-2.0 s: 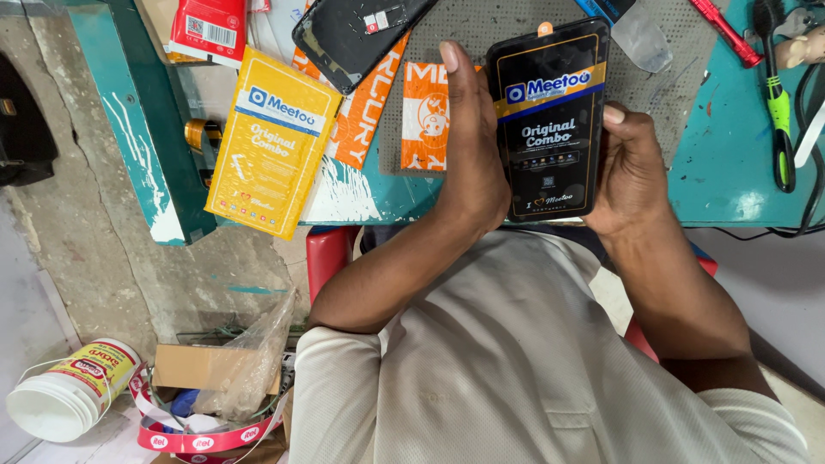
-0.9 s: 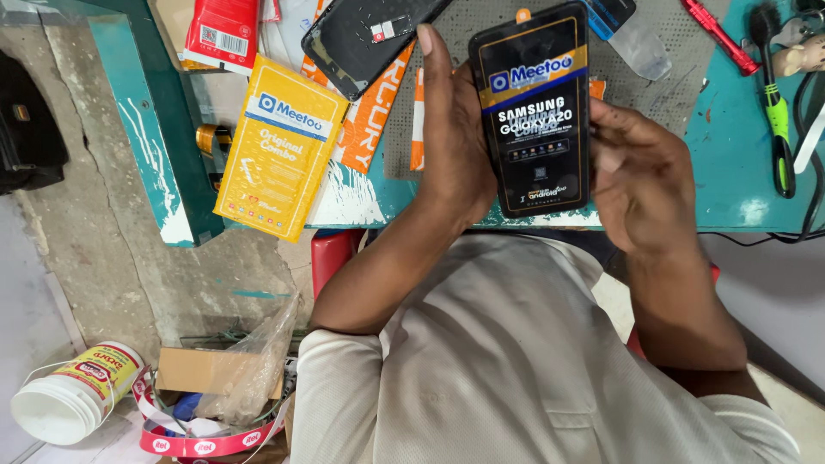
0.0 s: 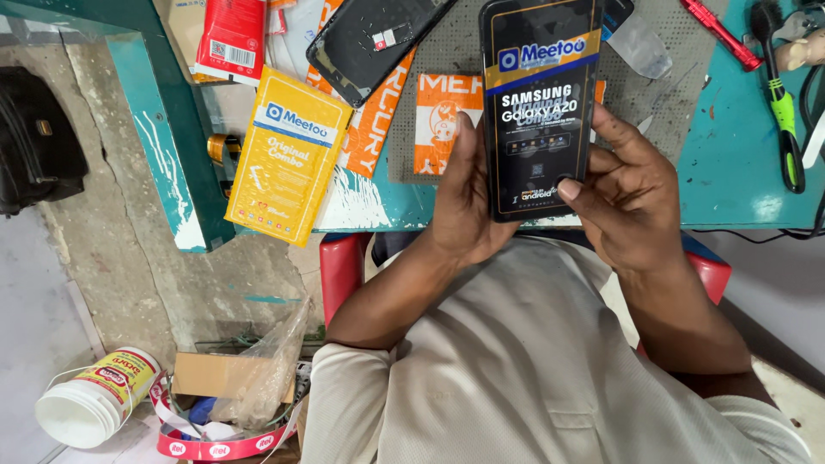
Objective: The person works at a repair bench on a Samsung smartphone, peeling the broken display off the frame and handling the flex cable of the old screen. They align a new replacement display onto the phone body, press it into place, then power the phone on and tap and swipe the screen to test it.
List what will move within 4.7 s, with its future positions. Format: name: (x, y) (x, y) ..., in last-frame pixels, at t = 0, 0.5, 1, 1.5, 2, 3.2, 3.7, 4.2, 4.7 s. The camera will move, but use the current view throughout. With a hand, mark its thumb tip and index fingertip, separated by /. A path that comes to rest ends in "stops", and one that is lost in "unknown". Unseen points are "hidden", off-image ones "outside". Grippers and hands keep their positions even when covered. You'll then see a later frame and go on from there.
black Samsung smartphone: (540, 106) (537, 133) (532, 148) (517, 111) (526, 119) (534, 136) (534, 150) (527, 140) (518, 131)
clear Meetoo printed screen film: (541, 106) (538, 135) (533, 151) (535, 220) (542, 231) (535, 138) (533, 152) (530, 141) (519, 133)
left hand: (459, 119)/(548, 111) (481, 147)/(561, 131) (540, 216)/(534, 137) (527, 187)/(541, 119) (535, 193)/(545, 117) (537, 225)/(541, 129) (540, 234)/(536, 125) (536, 221)/(540, 107) (528, 208)/(531, 109)
right hand: (566, 186)/(588, 104) (608, 106)/(628, 59) (566, 80)/(561, 61) (552, 312)/(550, 313) (555, 327)/(558, 330) (599, 311)/(554, 214) (575, 193)/(542, 64) (572, 164)/(532, 44) (654, 115)/(605, 69)

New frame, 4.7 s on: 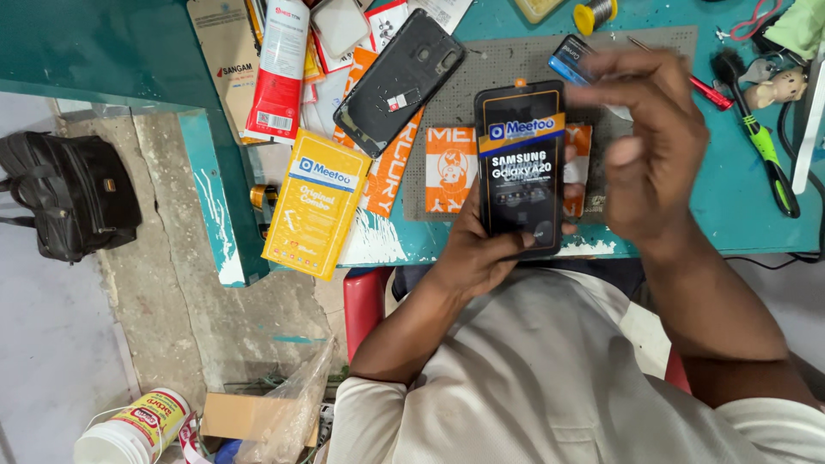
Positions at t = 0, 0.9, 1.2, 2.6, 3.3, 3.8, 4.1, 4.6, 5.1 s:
black Samsung smartphone: (521, 170) (509, 164) (500, 155) (512, 195) (538, 161) (516, 164) (524, 160) (522, 159) (513, 163)
clear Meetoo printed screen film: (522, 171) (510, 165) (500, 156) hidden hidden hidden hidden hidden hidden
left hand: (536, 238)/(531, 151) (525, 232)/(530, 148) (502, 212)/(507, 138) (501, 271)/(530, 145) (465, 234)/(388, 155) (465, 218)/(414, 153) (471, 216)/(420, 152) (482, 212)/(441, 154) (461, 211)/(432, 157)
right hand: (625, 151)/(589, 114) (692, 242)/(679, 171) (558, 196)/(549, 180) (525, 280)/(558, 226) (572, 210)/(577, 169) (551, 226)/(582, 145) (554, 218)/(608, 153) (559, 212)/(603, 154) (495, 161)/(511, 157)

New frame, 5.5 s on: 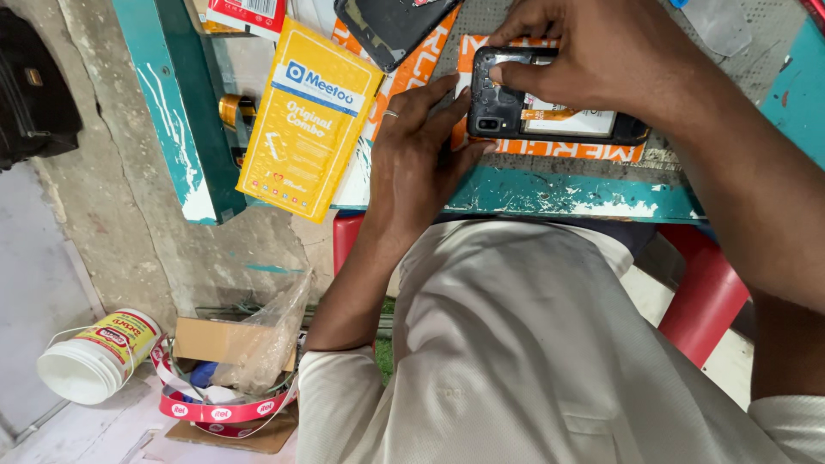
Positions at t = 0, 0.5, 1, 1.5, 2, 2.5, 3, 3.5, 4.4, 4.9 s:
black Samsung smartphone: (561, 101) (561, 101) (561, 101) (561, 101) (559, 100) (566, 95) (604, 112) (630, 157) (606, 182) (606, 173)
left hand: (486, 148)/(467, 93) (482, 144)/(465, 93) (484, 145)/(464, 93) (480, 145)/(464, 91) (482, 146)/(460, 91) (483, 130)/(464, 73) (526, 102)/(533, 61) (542, 152)/(543, 133) (571, 193)/(562, 172) (575, 188)/(582, 170)
right hand: (502, 81)/(505, 37) (502, 90)/(502, 42) (500, 83)/(496, 41) (544, 108)/(544, 19) (583, 156)/(586, 94) (605, 124)/(592, 85) (633, 146)/(632, 100) (654, 173)/(644, 131) (660, 207)/(645, 160) (661, 202)/(644, 151)

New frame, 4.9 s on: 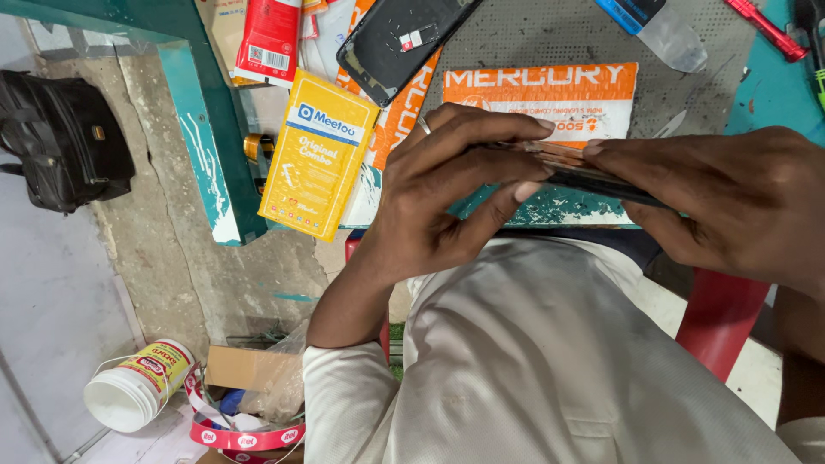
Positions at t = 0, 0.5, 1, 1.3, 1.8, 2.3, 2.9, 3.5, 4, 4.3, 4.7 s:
black Samsung smartphone: (574, 177) (578, 175) (586, 159) (592, 154) (577, 167) (602, 197) (589, 184) (589, 160) stops
left hand: (533, 187)/(534, 170) (544, 188)/(560, 167) (550, 172)/(554, 151) (554, 172)/(563, 148) (587, 197)/(599, 171) (589, 211)/(591, 187) (583, 201)/(587, 174) (564, 168)/(569, 144) stops
right hand: (633, 202)/(606, 155) (625, 201)/(590, 150) (619, 172)/(627, 131) (619, 160)/(647, 129) (591, 185)/(618, 153) (597, 179)/(625, 157) (601, 180)/(616, 155) (583, 163)/(610, 136) (624, 169)/(657, 157) (616, 168)/(641, 153) (593, 165)/(619, 150)

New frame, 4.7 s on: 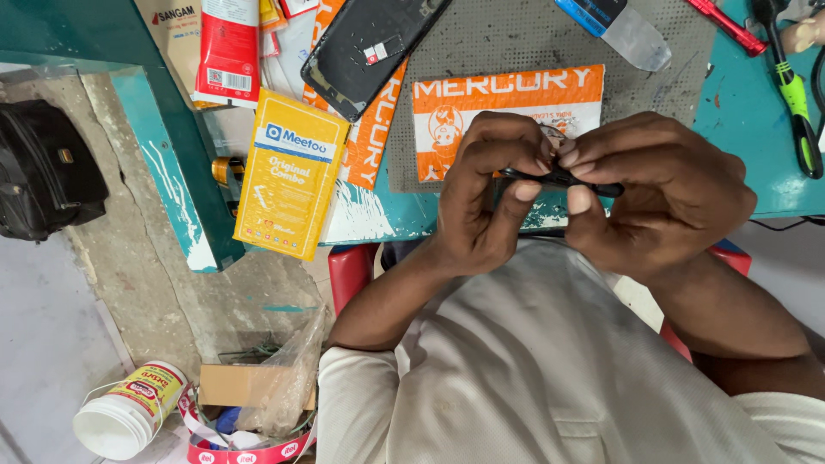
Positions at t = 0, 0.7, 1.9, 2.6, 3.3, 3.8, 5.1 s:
black Samsung smartphone: (558, 174) (558, 166) (516, 133) (550, 134) (553, 136) (550, 126) (557, 90)
left hand: (534, 184)/(537, 161) (531, 175)/(531, 154) (473, 134)/(469, 121) (505, 142)/(495, 130) (501, 143)/(490, 133) (493, 134)/(481, 121) (567, 231)/(478, 143)
right hand: (563, 176)/(587, 160) (599, 169)/(609, 153) (544, 151)/(547, 124) (579, 137)/(593, 124) (630, 141)/(640, 131) (622, 126)/(627, 113) (623, 127)/(579, 122)

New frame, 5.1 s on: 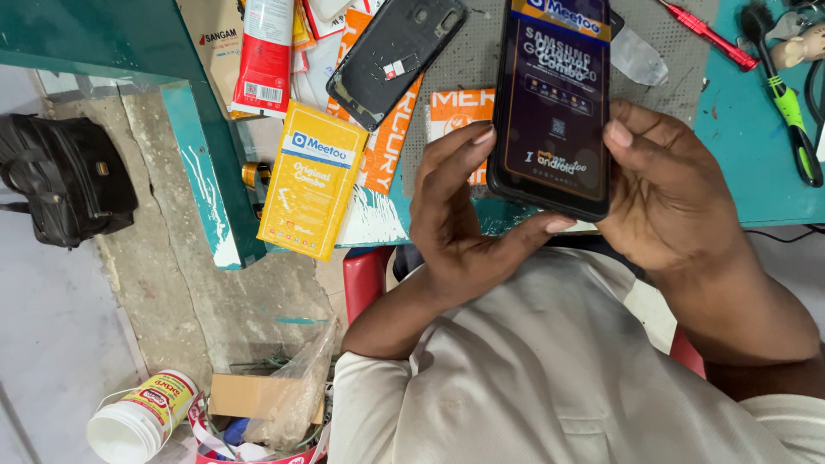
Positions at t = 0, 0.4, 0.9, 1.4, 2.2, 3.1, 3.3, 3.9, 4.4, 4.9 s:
black Samsung smartphone: (554, 93) (541, 99) (542, 137) (533, 169) (534, 158) (529, 153) (529, 159) (531, 142) (526, 147) (540, 167)
clear Meetoo printed screen film: (557, 82) (544, 88) (542, 128) (540, 163) (540, 150) (538, 147) (532, 155) (531, 145) (526, 149) (540, 169)
left hand: (566, 222)/(483, 137) (548, 211)/(474, 145) (552, 230)/(499, 163) (537, 216)/(509, 190) (548, 220)/(521, 186) (515, 197)/(512, 182) (512, 214)/(509, 200) (430, 146)/(514, 125) (554, 210)/(573, 136) (559, 225)/(577, 169)
right hand: (618, 128)/(578, 124) (606, 130)/(564, 116) (604, 159)/(556, 160) (592, 166)/(565, 178) (553, 206)/(569, 197) (564, 199)/(571, 177) (637, 158)/(596, 137) (583, 190)/(562, 135) (597, 99)/(611, 48) (545, 97)/(544, 82)

